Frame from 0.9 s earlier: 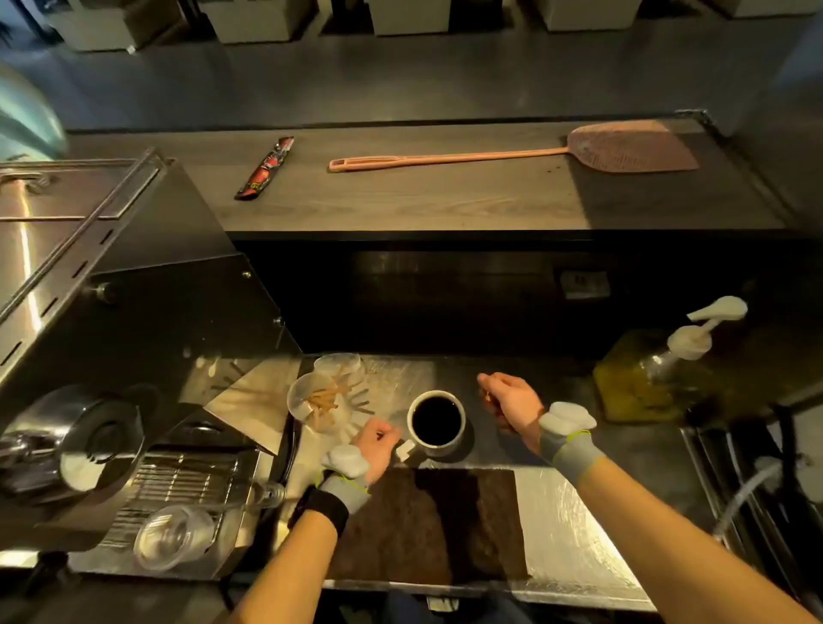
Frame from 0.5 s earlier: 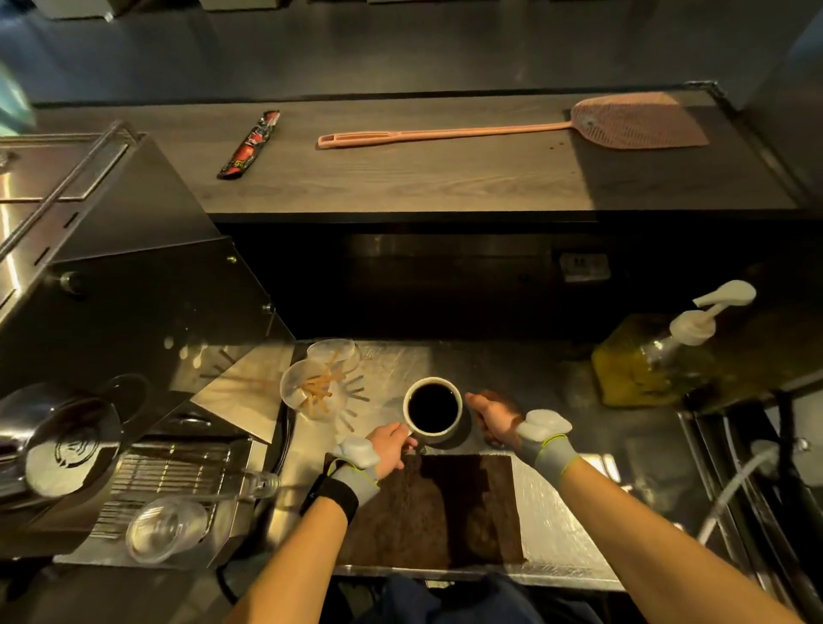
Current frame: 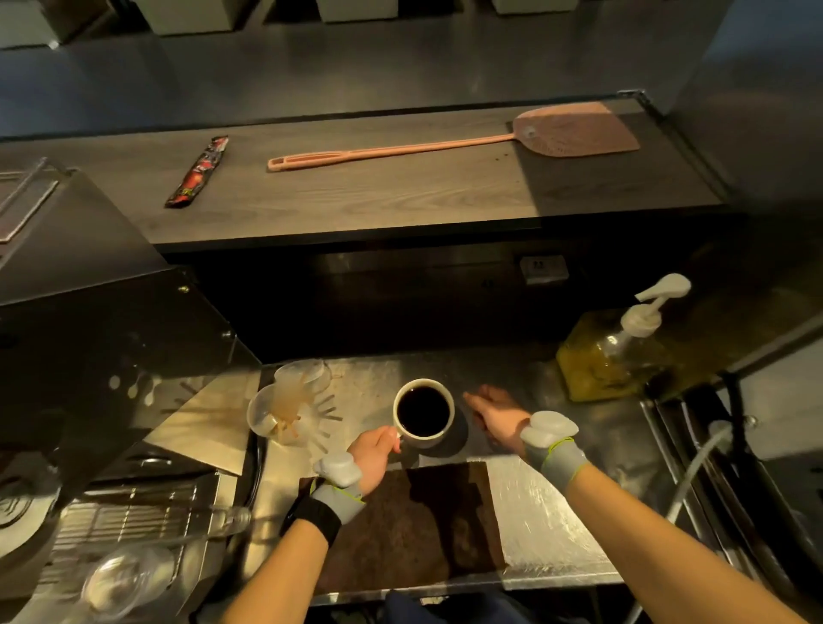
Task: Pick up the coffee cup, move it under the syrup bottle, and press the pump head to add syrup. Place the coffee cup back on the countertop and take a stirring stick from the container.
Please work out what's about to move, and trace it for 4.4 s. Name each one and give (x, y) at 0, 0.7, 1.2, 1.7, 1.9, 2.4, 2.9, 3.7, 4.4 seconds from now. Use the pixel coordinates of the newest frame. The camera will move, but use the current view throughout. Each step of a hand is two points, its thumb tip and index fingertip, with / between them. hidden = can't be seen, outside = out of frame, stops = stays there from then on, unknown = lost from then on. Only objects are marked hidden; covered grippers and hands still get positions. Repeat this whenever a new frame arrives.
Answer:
white coffee cup: (423, 413) (603, 334) (615, 324) (610, 329) (598, 330) (465, 359) (377, 421) stops
wooden stirring stick: hidden hidden hidden hidden hidden hidden hidden (296, 387) (302, 367)
white syrup pump head: (667, 287) (659, 286) (653, 291) (641, 300) (649, 291) stops
left hand: (393, 426)/(399, 451) (564, 328)/(574, 358) (569, 317)/(580, 345) (565, 323)/(575, 352) (556, 324)/(560, 354) (431, 372)/(436, 397) (353, 439)/(362, 464) (357, 446)/(366, 465) (359, 446)/(367, 463)
right hand: (461, 392)/(470, 403) (675, 258)/(663, 308) (668, 263)/(656, 311) (661, 274)/(641, 321) (669, 270)/(653, 317) (499, 301)/(506, 322) (349, 371)/(356, 368) (304, 371)/(311, 375) (313, 347)/(314, 348)

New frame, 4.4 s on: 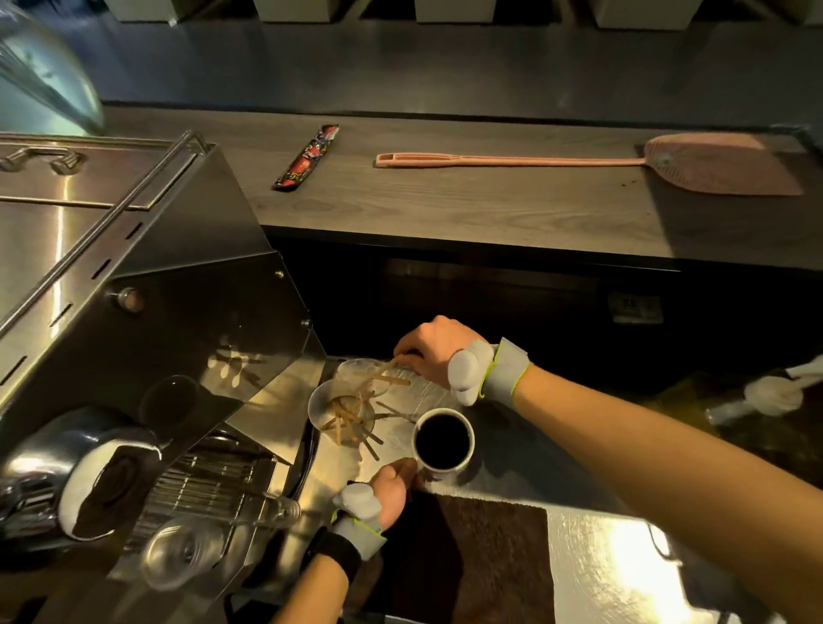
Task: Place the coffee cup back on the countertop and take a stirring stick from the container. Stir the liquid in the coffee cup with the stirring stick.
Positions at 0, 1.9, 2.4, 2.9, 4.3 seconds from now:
white coffee cup: (442, 443) (438, 448) (439, 447) (434, 463) (415, 555)
wooden stirring stick: (381, 372) hidden (435, 414) hidden outside
left hand: (415, 462)/(423, 482) (411, 461)/(422, 480) (421, 459)/(429, 479) (415, 465)/(419, 479) outside
right hand: (397, 354)/(394, 354) (475, 472)/(491, 449) (412, 408)/(421, 410) (425, 447)/(431, 444) (294, 615)/(292, 591)

